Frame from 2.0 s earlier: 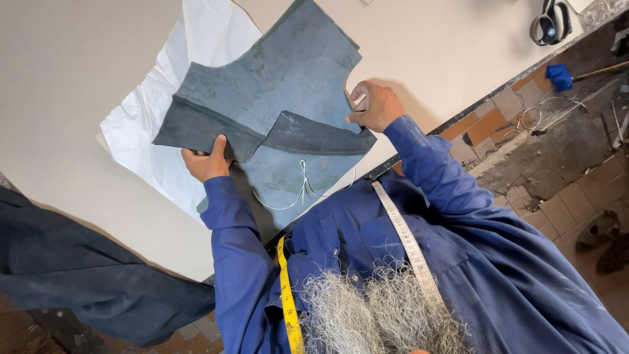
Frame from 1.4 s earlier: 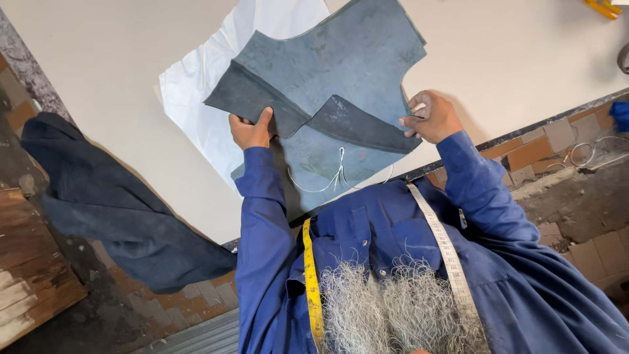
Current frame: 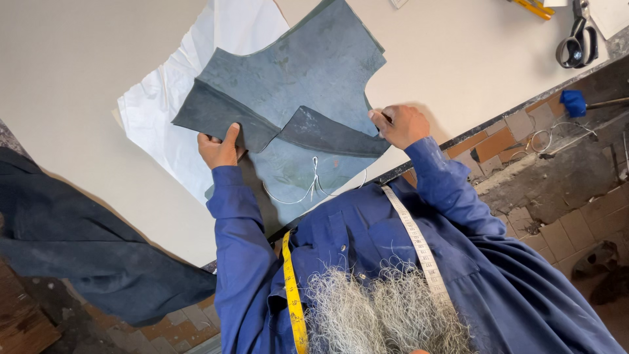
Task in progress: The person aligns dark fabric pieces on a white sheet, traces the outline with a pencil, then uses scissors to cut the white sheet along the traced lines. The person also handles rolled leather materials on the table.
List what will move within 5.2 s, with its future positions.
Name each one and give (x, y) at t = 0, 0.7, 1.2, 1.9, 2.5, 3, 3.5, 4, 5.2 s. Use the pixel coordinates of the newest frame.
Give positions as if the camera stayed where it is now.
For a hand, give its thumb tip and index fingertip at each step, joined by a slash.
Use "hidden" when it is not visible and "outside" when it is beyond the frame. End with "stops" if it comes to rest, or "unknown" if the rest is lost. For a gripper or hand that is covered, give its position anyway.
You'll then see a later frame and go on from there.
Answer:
blue-grey suede T-shaped panel: (287, 81) (293, 68) (294, 73) (286, 81) (307, 76) (292, 92) (303, 91) (304, 69) (299, 38)
green leather T-shaped panel with black band: hidden hidden hidden hidden hidden hidden hidden (341, 122) (322, 85)
blue-grey suede long panel: (310, 169) (310, 169) (310, 169) (310, 169) (310, 169) (310, 169) (310, 169) (310, 169) (290, 173)
crumpled white sheet: (177, 98) (177, 98) (177, 98) (177, 98) (174, 109) (175, 131) stops
left hand: (235, 121)/(217, 122) (189, 172)/(168, 147) (193, 174)/(173, 149) (196, 176)/(176, 151) (186, 156)/(181, 149) (203, 135)/(176, 110) (238, 118)/(209, 97) (216, 72)/(199, 68) (231, 186)/(221, 184)
right hand: (373, 113)/(380, 121) (348, 99)/(368, 90) (344, 120)/(370, 104) (344, 119)/(365, 104) (365, 116)/(395, 100) (359, 127)/(379, 119) (370, 102)/(390, 112) (380, 85)/(391, 88) (362, 132)/(370, 119)

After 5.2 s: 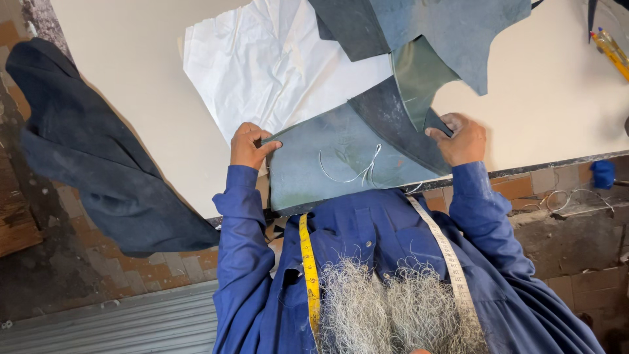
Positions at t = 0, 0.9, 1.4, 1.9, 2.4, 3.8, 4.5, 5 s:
blue-grey suede T-shaped panel: (432, 20) (432, 20) (432, 20) (432, 20) outside outside stops
green leather T-shaped panel with black band: (418, 77) (418, 77) (418, 77) (418, 77) (418, 77) (418, 77) (398, 44) (390, 49)
blue-grey suede long panel: (354, 149) (489, 118) outside stops
left hand: (281, 145)/(272, 140) (286, 142)/(272, 141) (281, 136)/(271, 132) (309, 150)/(286, 120) (325, 107)/(316, 79) (342, 45)/(331, 43) (333, 63)/(312, 34) (321, 78)/(313, 60)

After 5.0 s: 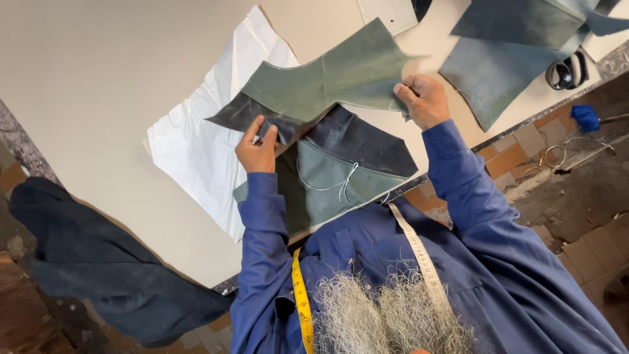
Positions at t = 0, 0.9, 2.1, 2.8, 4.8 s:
blue-grey suede T-shaped panel: (536, 20) (536, 20) (536, 20) (536, 20) outside
green leather T-shaped panel with black band: (319, 87) (310, 94) (318, 97) (314, 98) (316, 90)
blue-grey suede long panel: (491, 77) (491, 77) (491, 77) (491, 77) outside
left hand: (275, 127)/(264, 115) (289, 126)/(267, 123) (297, 140)/(255, 131) (347, 152)/(326, 118) (345, 146)/(341, 118)
right hand: (395, 89)/(397, 90) (385, 102)/(389, 103) (400, 108)/(406, 103) (396, 72)/(403, 65) outside

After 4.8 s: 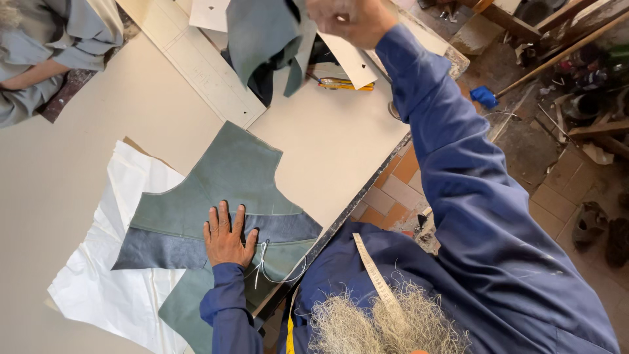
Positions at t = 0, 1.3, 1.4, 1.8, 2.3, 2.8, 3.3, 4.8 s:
blue-grey suede T-shaped panel: (263, 34) (230, 54) stops
yellow pencils: (349, 86) (264, 230) (244, 243) (198, 266) (167, 288) (153, 297) (153, 299) (183, 256)
left hand: (255, 230)/(242, 206) (211, 294)/(181, 290) (201, 302)/(177, 298) (190, 311)/(174, 309) (207, 308)/(179, 297) (209, 305)/(179, 295) (209, 305)/(179, 296) (219, 275)/(193, 266)
right hand: (319, 30)/(313, 28) (259, 220)/(259, 216) (240, 236)/(239, 229) (198, 262)/(197, 254) (176, 286)/(171, 279) (160, 296)/(160, 291) (161, 297)/(159, 291) (188, 253)/(190, 247)

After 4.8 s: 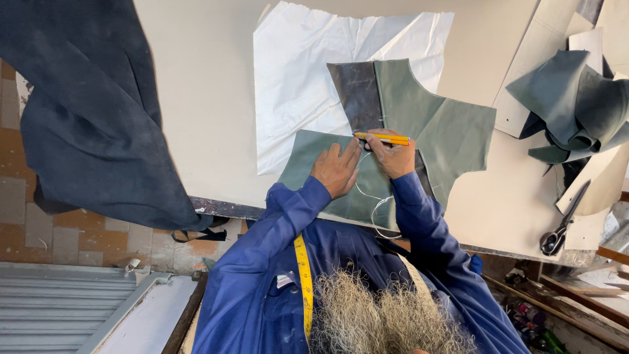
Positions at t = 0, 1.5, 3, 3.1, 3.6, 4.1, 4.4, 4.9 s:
yellow pencils: (383, 139) (353, 64) (320, 49) (308, 46) (400, 71) (329, 130) (319, 128) (322, 111)
left hand: (356, 172)/(358, 146) (357, 170)/(358, 145) (348, 108)/(338, 94) (345, 111)/(336, 105) (278, 99)/(278, 87) (303, 185)/(303, 164) stops
right hand: (370, 136)/(370, 133) (335, 60)/(336, 57) (302, 48)/(302, 45) (290, 47)/(291, 45) (382, 69)/(381, 59) (314, 136)/(314, 133) (306, 135)/(305, 130) (308, 118)/(308, 114)

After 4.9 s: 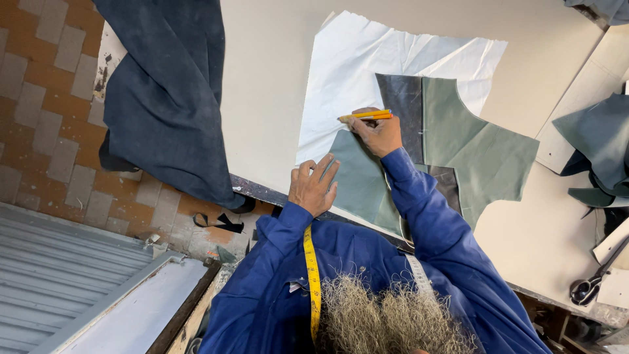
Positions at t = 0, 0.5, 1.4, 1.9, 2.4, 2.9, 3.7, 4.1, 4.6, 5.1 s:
yellow pencils: (366, 116) (364, 109) (451, 68) (376, 137) (462, 205) (519, 230) (519, 229) (536, 238) (386, 159) (365, 142)
left hand: (334, 186)/(336, 162) (334, 186)/(336, 163) (333, 186)/(337, 163) (334, 184)/(337, 162) (274, 165)/(274, 159) (273, 162)/(271, 157) (272, 161)/(270, 158) (282, 164)/(277, 158) (345, 183)/(350, 167) (344, 181)/(345, 156)
right hand: (351, 120)/(352, 117) (350, 111)/(351, 108) (432, 64)/(432, 56) (362, 138)/(361, 132) (451, 199)/(458, 192) (504, 221)/(522, 219) (502, 222)/(521, 219) (538, 230)/(537, 217) (383, 153)/(379, 145) (354, 139)/(354, 136)

